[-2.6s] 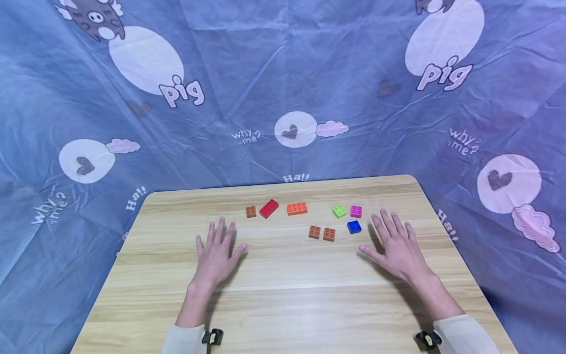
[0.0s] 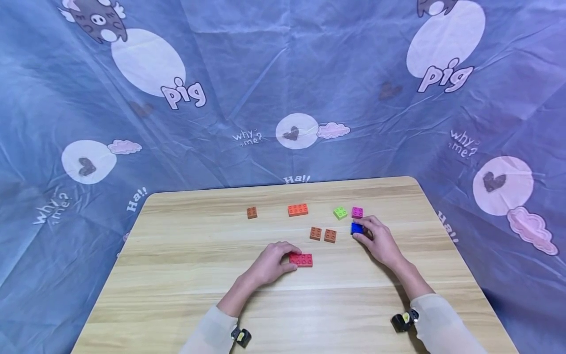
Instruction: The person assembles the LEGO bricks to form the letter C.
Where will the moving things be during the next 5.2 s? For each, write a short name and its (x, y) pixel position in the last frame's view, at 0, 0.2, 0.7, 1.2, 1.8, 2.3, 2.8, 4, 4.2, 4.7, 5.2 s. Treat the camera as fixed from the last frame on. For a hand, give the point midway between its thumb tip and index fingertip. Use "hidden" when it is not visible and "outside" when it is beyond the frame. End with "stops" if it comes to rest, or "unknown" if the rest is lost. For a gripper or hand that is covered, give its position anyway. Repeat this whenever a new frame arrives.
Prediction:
blue square LEGO brick: (356, 229) (357, 229) (350, 236) (334, 250) (320, 260) (317, 259) stops
right hand: (361, 228) (361, 228) (354, 237) (336, 254) (321, 264) (318, 263) stops

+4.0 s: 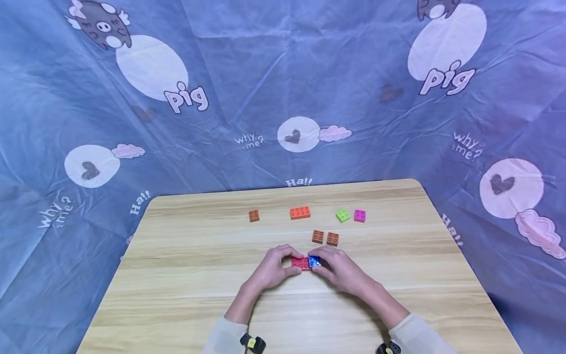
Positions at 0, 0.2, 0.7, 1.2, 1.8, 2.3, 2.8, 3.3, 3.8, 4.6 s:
left hand: (308, 267) (308, 267) (309, 267) (309, 267) (309, 267) (309, 267) (309, 267) (309, 266) (266, 224) (261, 216)

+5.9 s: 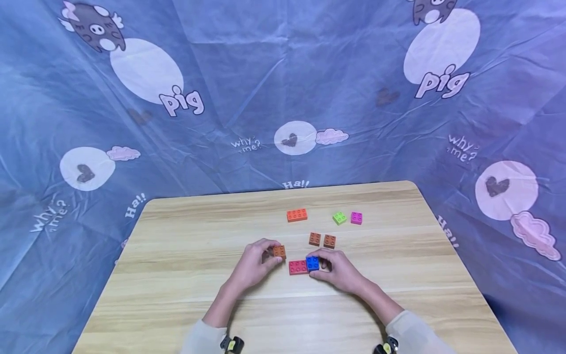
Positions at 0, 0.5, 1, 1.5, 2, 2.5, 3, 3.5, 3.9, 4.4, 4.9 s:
brown square LEGO brick: (279, 252) (282, 260) (288, 263) stops
left hand: (286, 255) (291, 264) (296, 267) (299, 269) stops

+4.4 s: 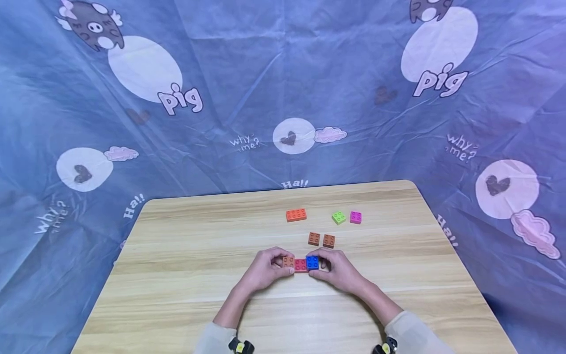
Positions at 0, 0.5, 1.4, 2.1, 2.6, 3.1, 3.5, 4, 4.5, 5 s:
red rectangular LEGO brick: (300, 265) (301, 266) (302, 263) (302, 258) (304, 258) (305, 257) (304, 257) (302, 255) (302, 254) (305, 258)
brown square LEGO brick: (328, 241) (328, 241) (330, 240) (331, 240) (315, 243) (295, 255) (293, 254) (291, 254) (291, 253) (294, 257)
right hand: (313, 269) (313, 269) (337, 243) (337, 243) (320, 246) (299, 257) (297, 257) (294, 256) (294, 256) (297, 260)

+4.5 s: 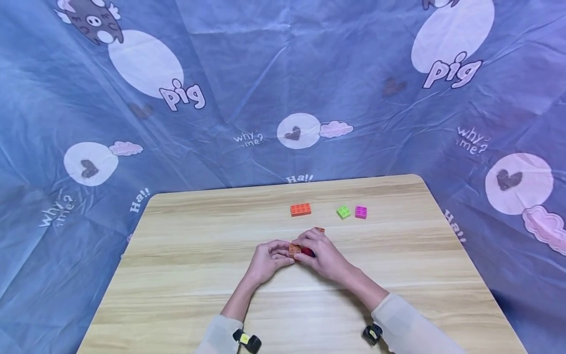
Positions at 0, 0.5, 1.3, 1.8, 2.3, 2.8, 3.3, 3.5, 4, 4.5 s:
red rectangular LEGO brick: (306, 251) (310, 255) (309, 254) (310, 257) (310, 258) (310, 258) (311, 262) (311, 260) (310, 255) (311, 255)
brown square LEGO brick: (319, 230) (319, 230) (319, 230) (319, 230) (321, 235) (319, 235) (304, 246) (300, 250) stops
right hand: (297, 253) (301, 257) (301, 257) (323, 234) (327, 236) (323, 237) (307, 249) (303, 254) stops

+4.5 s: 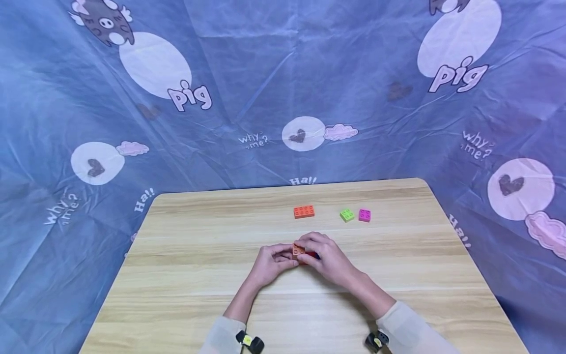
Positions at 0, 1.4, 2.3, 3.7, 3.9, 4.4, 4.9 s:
right hand: (301, 253) (301, 257) (300, 257) (372, 212) (372, 213) (370, 215) (358, 216)

